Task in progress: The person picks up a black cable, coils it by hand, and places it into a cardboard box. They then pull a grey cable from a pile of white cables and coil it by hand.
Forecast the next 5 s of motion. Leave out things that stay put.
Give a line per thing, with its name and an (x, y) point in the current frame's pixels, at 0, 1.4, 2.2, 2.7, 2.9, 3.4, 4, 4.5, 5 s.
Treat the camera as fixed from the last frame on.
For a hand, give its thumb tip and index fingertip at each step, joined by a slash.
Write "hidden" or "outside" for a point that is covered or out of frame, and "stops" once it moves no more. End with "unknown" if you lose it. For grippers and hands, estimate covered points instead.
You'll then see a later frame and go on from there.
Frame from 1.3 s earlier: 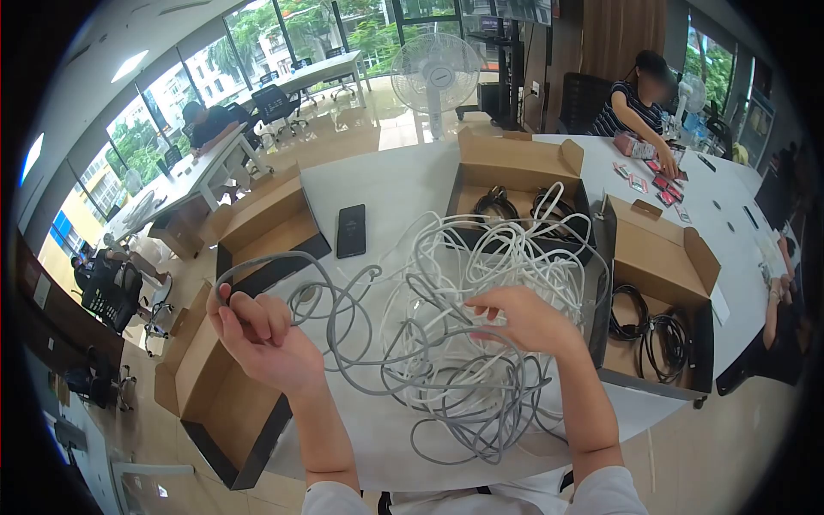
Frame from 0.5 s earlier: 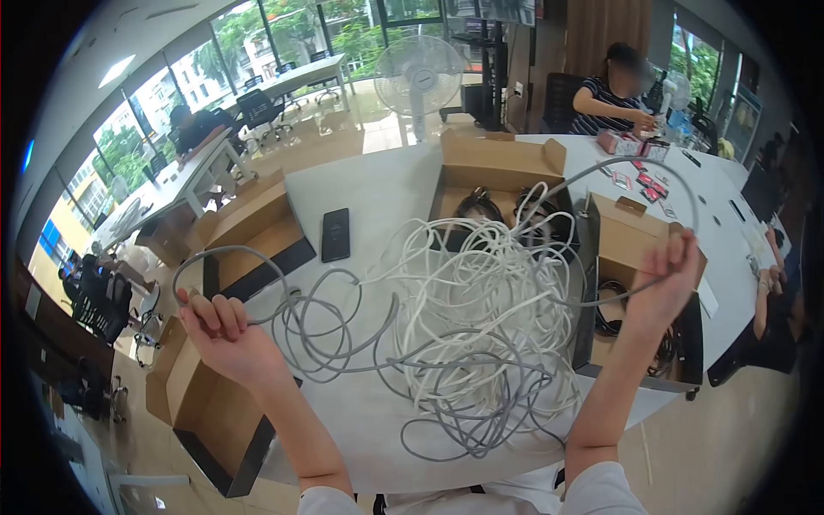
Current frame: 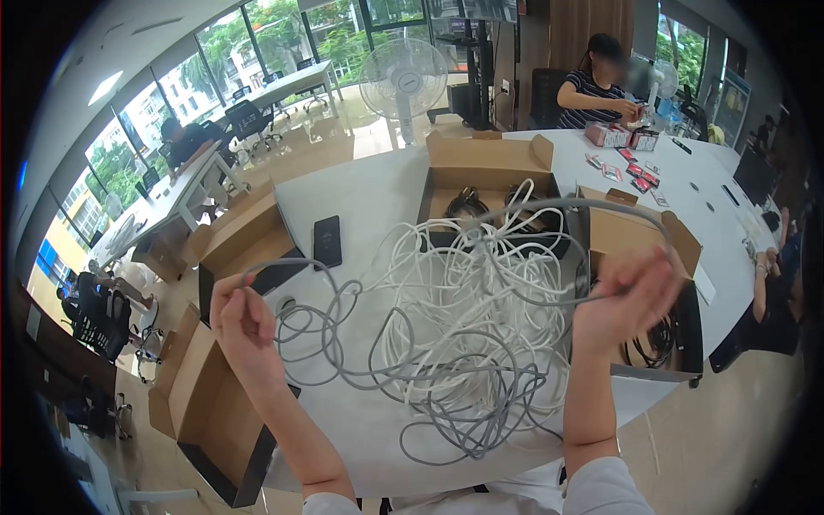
thick grey cable: (592, 232) (409, 258) (448, 253) (371, 244) (366, 290) (418, 276) (448, 271) (447, 258) (477, 235)
thin grey cable: (315, 315) (390, 365) stops
left hand: (233, 290)/(247, 276) (259, 300)/(278, 271) (313, 297)/(321, 271) (284, 292)/(312, 269) (324, 329)/(351, 301) (332, 335)/(360, 320) (354, 348)/(374, 333) (287, 363)/(281, 344) (356, 342)/(393, 296)
right hand: (655, 251)/(640, 228) (520, 287)/(520, 265) (685, 237)/(663, 242) (565, 253)/(598, 211) (447, 342)/(438, 316) (457, 318)/(440, 289) (511, 276)/(498, 233) (527, 280)/(531, 254) (570, 254)/(574, 241)

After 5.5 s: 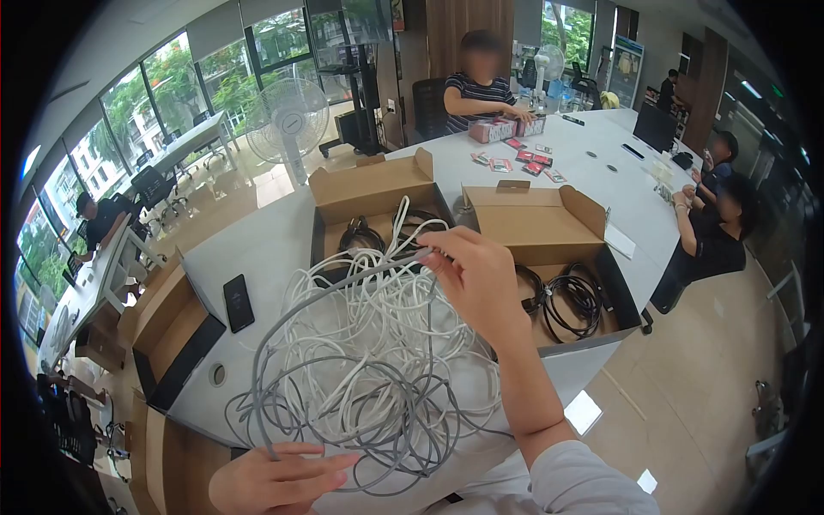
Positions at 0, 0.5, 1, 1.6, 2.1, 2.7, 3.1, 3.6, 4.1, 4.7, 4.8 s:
thick grey cable: (315, 303) (317, 340) (321, 366) (312, 271) (452, 317) (290, 419) (269, 406) (288, 356) (341, 269) (376, 268) (364, 269)
left hand: (307, 493)/(338, 474) (305, 412)/(259, 364) (260, 428)/(254, 423) (194, 393)/(187, 372) (359, 476)/(358, 447) (315, 379)/(318, 367) (195, 432)/(217, 410) (319, 373)/(300, 323) (318, 400)/(312, 339) (302, 395)/(295, 333) (320, 398)/(311, 346)
right hand: (422, 261)/(430, 248) (379, 339)/(385, 315) (400, 315)/(395, 301) (393, 296)/(416, 311) (393, 280)/(390, 280) (325, 411)/(297, 370) (342, 415)/(345, 405) (361, 321)/(365, 317) (453, 238)/(446, 243) (505, 225)/(486, 232) (497, 226)/(479, 233)

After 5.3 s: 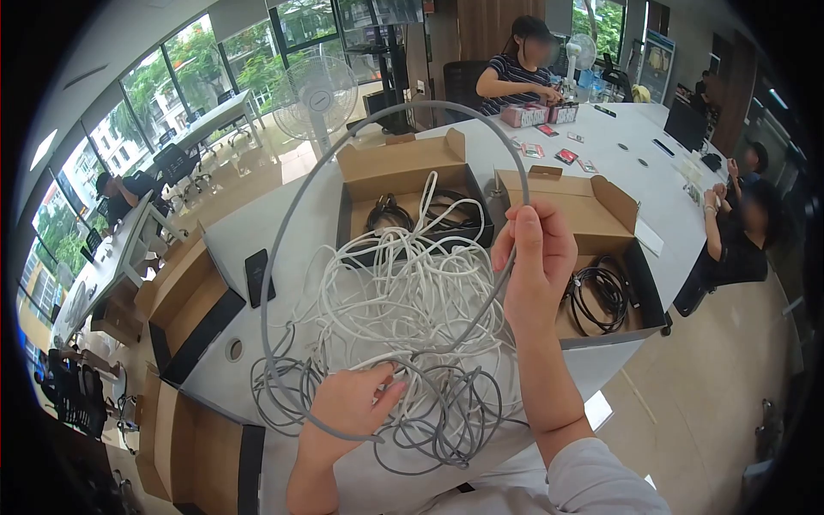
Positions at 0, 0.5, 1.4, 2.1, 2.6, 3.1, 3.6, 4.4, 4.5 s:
thick grey cable: (399, 245) (416, 241) (464, 212) (359, 286) (464, 213) (492, 199) (464, 244) (360, 291) (356, 294)
tangled pile of white cables: (406, 309) (412, 302) (410, 291) (399, 305) (421, 300) (436, 286) stops
left hand: (400, 387)/(393, 374) (389, 362)/(382, 339) (347, 344)/(352, 320) (361, 352)/(346, 313) (353, 372)/(352, 352) (298, 350)/(219, 293) (388, 300)/(376, 288) (312, 300)/(317, 270) (301, 306)/(317, 290)
right hand: (526, 213)/(510, 214) (561, 251)/(536, 247) (585, 214)/(575, 209) (451, 241)/(455, 233) (575, 184)/(563, 183) (538, 220)/(535, 233) (550, 248)/(536, 253) (442, 292)/(415, 304) (433, 283)/(409, 290)

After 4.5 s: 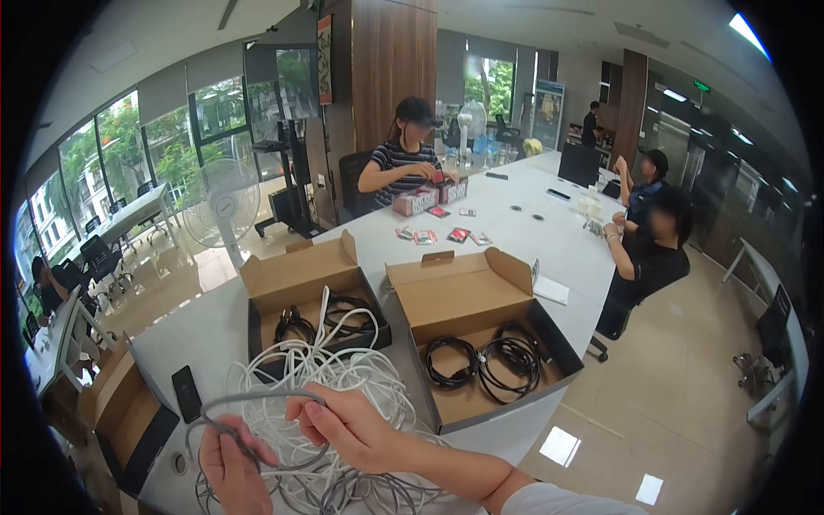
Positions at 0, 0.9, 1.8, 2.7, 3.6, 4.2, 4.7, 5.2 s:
thick grey cable: (257, 422) (263, 453) (258, 460) (268, 448) (291, 445) (315, 377) (293, 416) (288, 420)
left hand: (219, 432)/(229, 418) (192, 456)/(212, 458) (203, 445)/(212, 446) (234, 438)/(250, 447) (293, 451)/(281, 437) (265, 475)/(203, 416) (224, 446)/(225, 392) (225, 462)/(239, 442)
right hand: (312, 410)/(296, 416) (314, 442)/(296, 422) (315, 459)/(291, 437) (317, 459)/(292, 438) (305, 458)/(292, 436) (381, 341)/(368, 354) (358, 404)/(347, 429) (338, 363)/(311, 390)

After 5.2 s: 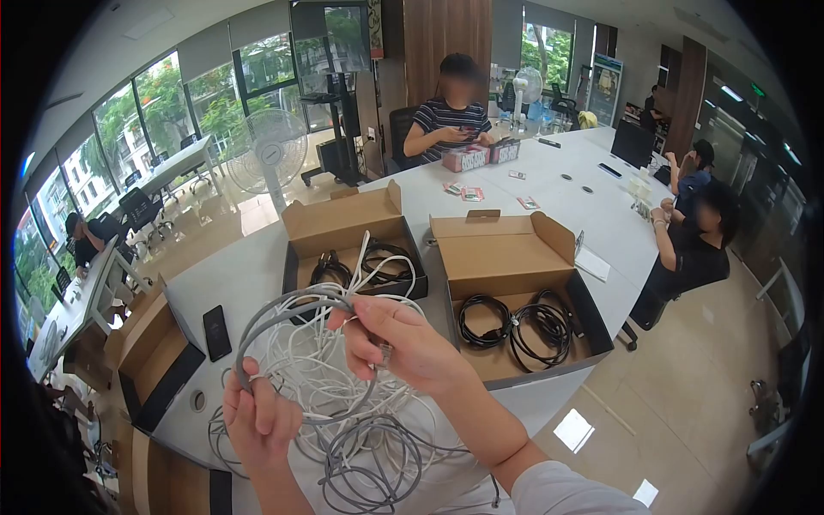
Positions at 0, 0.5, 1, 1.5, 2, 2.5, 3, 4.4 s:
thick grey cable: (306, 354) (334, 376) (336, 376) (335, 373) (330, 391) (335, 393) (350, 347) (270, 367)
left hand: (235, 393)/(253, 374) (294, 383)/(312, 386) (295, 383)/(320, 389) (283, 381)/(320, 401) (285, 395)/(325, 421) (310, 419)/(355, 438) (318, 390)/(324, 397) (217, 353)/(225, 360)
right hand: (366, 299)/(334, 325) (349, 365)/(325, 315) (338, 349)/(321, 339) (349, 333)/(331, 326) (354, 368)/(336, 370) (347, 364)/(338, 378) (406, 276)/(384, 294) (313, 422)/(311, 412)

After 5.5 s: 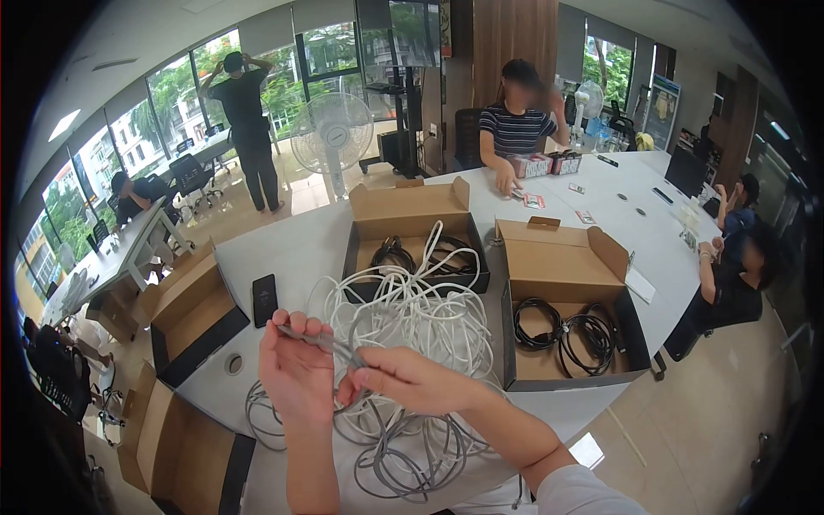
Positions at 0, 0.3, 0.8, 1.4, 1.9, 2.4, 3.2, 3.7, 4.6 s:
thick grey cable: (337, 345) (364, 291) (457, 264) (375, 337) (380, 341) (370, 346) (370, 364) (369, 361) (372, 371)
left hand: (272, 323)/(282, 319) (362, 354)/(369, 329) (373, 343)/(368, 325) (309, 321)/(311, 306) (315, 333)/(323, 298) (304, 330)/(321, 304) (297, 354)/(344, 332) (323, 340)/(332, 311) (325, 361)/(357, 336)
right hand: (357, 376)/(358, 390) (426, 291)/(418, 318) (528, 247)/(525, 267) (437, 284)/(440, 314) (424, 293)/(423, 323) (398, 327)/(408, 319) (397, 341)/(391, 338) (392, 348)/(379, 316) (395, 353)/(393, 353)

